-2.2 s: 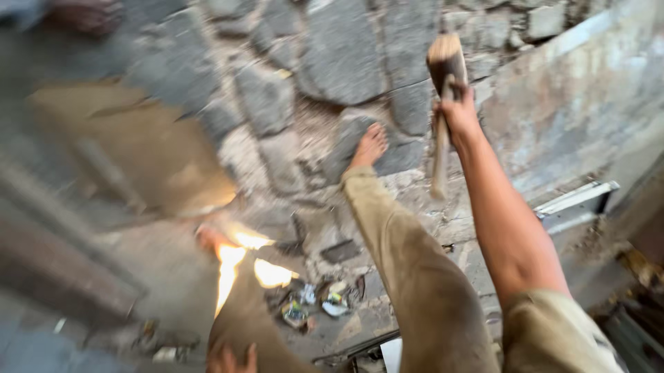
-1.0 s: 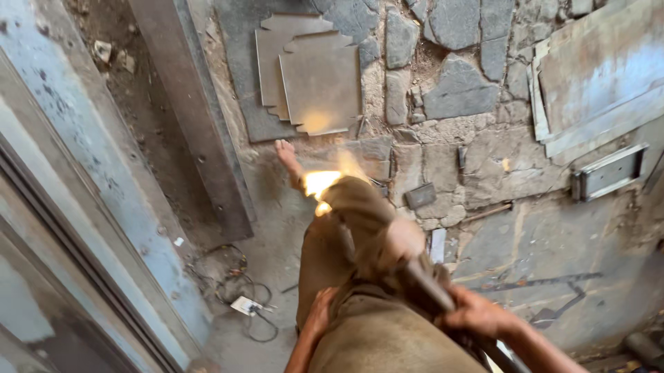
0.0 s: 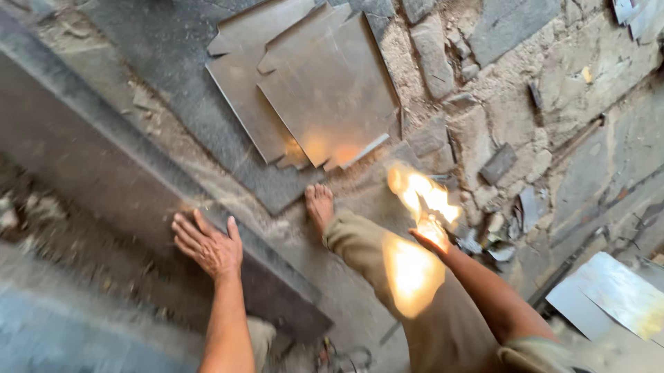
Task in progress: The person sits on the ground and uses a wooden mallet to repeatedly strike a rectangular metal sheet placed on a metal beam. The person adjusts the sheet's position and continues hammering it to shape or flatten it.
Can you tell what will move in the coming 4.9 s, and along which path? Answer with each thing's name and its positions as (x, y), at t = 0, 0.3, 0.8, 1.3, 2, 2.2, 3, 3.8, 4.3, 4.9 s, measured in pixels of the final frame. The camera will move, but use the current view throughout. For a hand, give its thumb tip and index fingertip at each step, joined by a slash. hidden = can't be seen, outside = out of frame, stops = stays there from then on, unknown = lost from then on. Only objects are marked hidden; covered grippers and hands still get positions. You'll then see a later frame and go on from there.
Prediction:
wooden mallet: hidden hidden hidden hidden hidden hidden (395, 197) (428, 236) (424, 218) (526, 277)
large notched metal sheet: (330, 88) (330, 88) (345, 73) (186, 110) (118, 168) (109, 175) (81, 169) (75, 176) (101, 171) (109, 173)
left hand: (231, 220)/(193, 213) (232, 219)/(200, 210) (235, 197)/(200, 181) (36, 207)/(81, 188) (60, 209)/(50, 205) (53, 221)/(43, 222) (73, 197)/(47, 194) (57, 231)/(30, 225) (73, 223)/(57, 222) (73, 220)/(51, 227)
right hand: (405, 218)/(405, 210) (379, 141)/(376, 143) (377, 114)/(380, 104) (283, 177)/(279, 174) (497, 226)/(512, 195) (426, 203)/(436, 195) (369, 233)/(385, 229) (396, 216)/(394, 223) (388, 238)/(391, 230) (528, 281)/(490, 275)

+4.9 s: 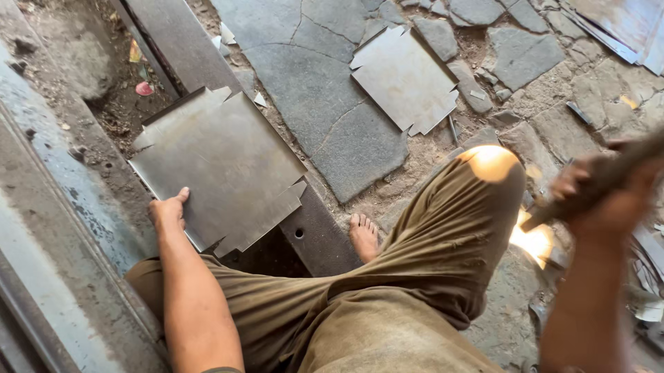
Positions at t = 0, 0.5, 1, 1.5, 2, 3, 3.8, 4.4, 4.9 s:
wooden mallet: (638, 161) (331, 86) (334, 66) (375, 35) (323, 24) (363, 86) (425, 100) (287, 118) (319, 49)
large notched metal sheet: (218, 171) (219, 182) (223, 180) (226, 181) (219, 181) (201, 169) (188, 162) (192, 163) (201, 165)
left hand: (188, 183)/(169, 195) (192, 196)/(172, 204) (193, 197)/(176, 212) (196, 195)/(176, 207) (188, 197)/(168, 207) (172, 190)/(155, 199) (165, 192)/(150, 204) (165, 177)/(143, 190) (175, 178)/(151, 183)
right hand: (645, 169)/(595, 180) (360, 131)/(352, 156) (346, 120)/(342, 129) (363, 111)/(359, 114) (335, 105)/(326, 119) (332, 149)/(329, 159) (364, 172)/(359, 180) (335, 172)/(336, 176) (329, 139)/(324, 149)

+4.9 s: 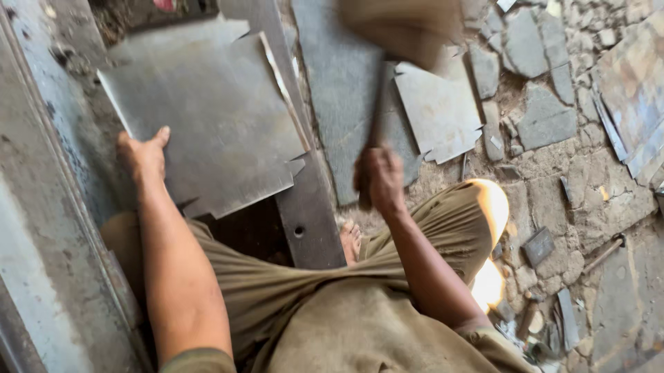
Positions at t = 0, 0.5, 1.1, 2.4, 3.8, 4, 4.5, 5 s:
wooden mallet: (390, 52) (436, 74) (301, 30) (278, 9) (304, 50) (385, 83) (336, 100) (316, 114)
large notched metal sheet: (204, 116) (212, 119) (213, 121) (227, 119) (219, 112) (178, 92) (173, 97) (171, 100)
left hand: (171, 121)/(139, 118) (175, 126)/(148, 126) (175, 130)/(149, 131) (190, 126)/(158, 128) (185, 116)/(142, 116) (149, 109)/(101, 127) (144, 110)/(92, 134) (144, 102)/(82, 133)
right hand: (361, 148)/(351, 155) (367, 134)/(356, 140) (327, 113)/(327, 126) (303, 88)/(313, 110) (330, 117)/(331, 128) (373, 148)/(369, 143) (345, 149)/(345, 159) (333, 160)/(335, 170)

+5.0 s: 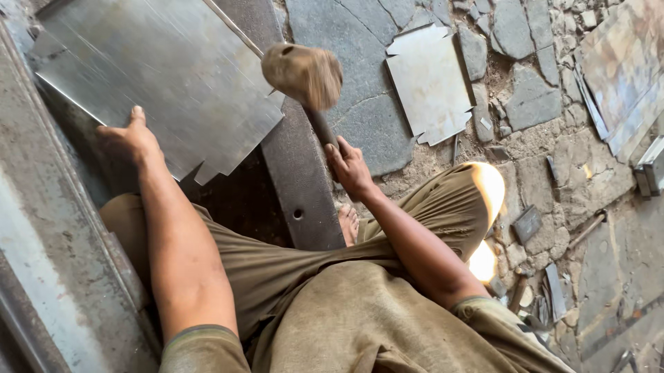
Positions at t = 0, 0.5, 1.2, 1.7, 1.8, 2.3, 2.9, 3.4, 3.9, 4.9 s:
wooden mallet: (309, 95) (290, 69) (469, 75) (477, 89) (520, 82) (519, 99) (305, 40) (294, 48) (294, 27) (432, 47)
large notched metal sheet: (159, 81) (163, 76) (168, 84) (178, 62) (207, 55) (273, 143) (246, 143) (249, 143) (248, 140) (213, 122)
left hand: (130, 83)/(65, 114) (134, 88)/(83, 116) (139, 88)/(89, 113) (112, 54)/(94, 71) outside/(119, 10) (354, 119)/(349, 116) (214, 136)/(176, 146) (216, 133)/(174, 143) (214, 131)/(172, 140) (169, 106)/(123, 112)
right hand: (327, 142)/(329, 153) (315, 127)/(316, 141) (366, 147)/(371, 128) (403, 168)/(408, 161) (434, 168)/(441, 159) (437, 174)/(443, 170) (327, 114)/(336, 112) (317, 107)/(329, 114) (305, 90)/(318, 99) (384, 95)/(363, 100)

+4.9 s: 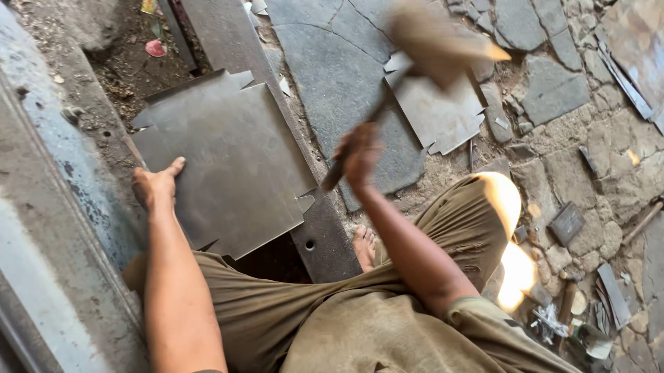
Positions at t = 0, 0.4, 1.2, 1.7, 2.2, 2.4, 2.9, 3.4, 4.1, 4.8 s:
wooden mallet: (420, 64) (431, 77) (540, 107) (381, 131) (313, 116) (375, 119) (293, 99) (293, 52) (314, 81) (338, 130)
large notched metal sheet: (224, 164) (215, 160) (198, 145) (194, 144) (195, 145) (199, 148) (210, 152) (212, 154) (212, 150) (207, 145)
left hand: (183, 156)/(144, 167) (180, 155)/(145, 161) (162, 148)/(125, 160) (156, 143)/(109, 158) (162, 141)/(113, 154) (166, 143)/(124, 155) (180, 146)/(139, 154) (179, 147)/(140, 154) (176, 144)/(136, 155) (171, 143)/(123, 155)
right hand: (378, 119)/(360, 125) (369, 137)/(359, 141) (410, 157)/(394, 164) (367, 181)/(363, 180) (344, 178)/(347, 183) (350, 159)/(349, 169) (329, 144)/(332, 153) (311, 115)/(316, 124) (327, 136)/(329, 146) (343, 178)/(347, 180)

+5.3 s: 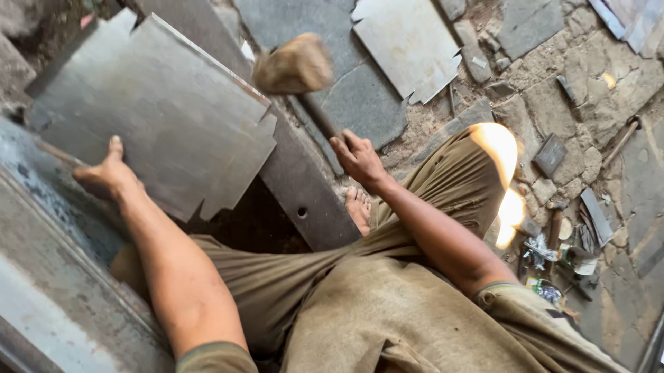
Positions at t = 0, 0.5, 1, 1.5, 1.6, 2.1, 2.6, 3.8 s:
wooden mallet: (302, 87) (269, 103) (314, 56) (313, 72) (313, 66) (287, 16) (248, 29) (422, 53)
large notched metal sheet: (154, 116) (146, 110) (137, 100) (137, 120) (146, 131) (145, 125) (148, 118) (129, 119)
left hand: (111, 125)/(76, 156) (107, 129)/(75, 166) (109, 152)/(97, 186) (160, 170)/(159, 178) (163, 175)/(165, 181) (166, 176)/(163, 182) (173, 170)/(159, 186) (162, 167)/(156, 170)
right hand: (331, 138)/(336, 147) (312, 146)/(324, 151) (339, 124)/(335, 137) (332, 124)/(325, 146) (335, 121)/(326, 142) (299, 75)/(290, 86) (292, 68)/(288, 85) (348, 118)/(335, 130)

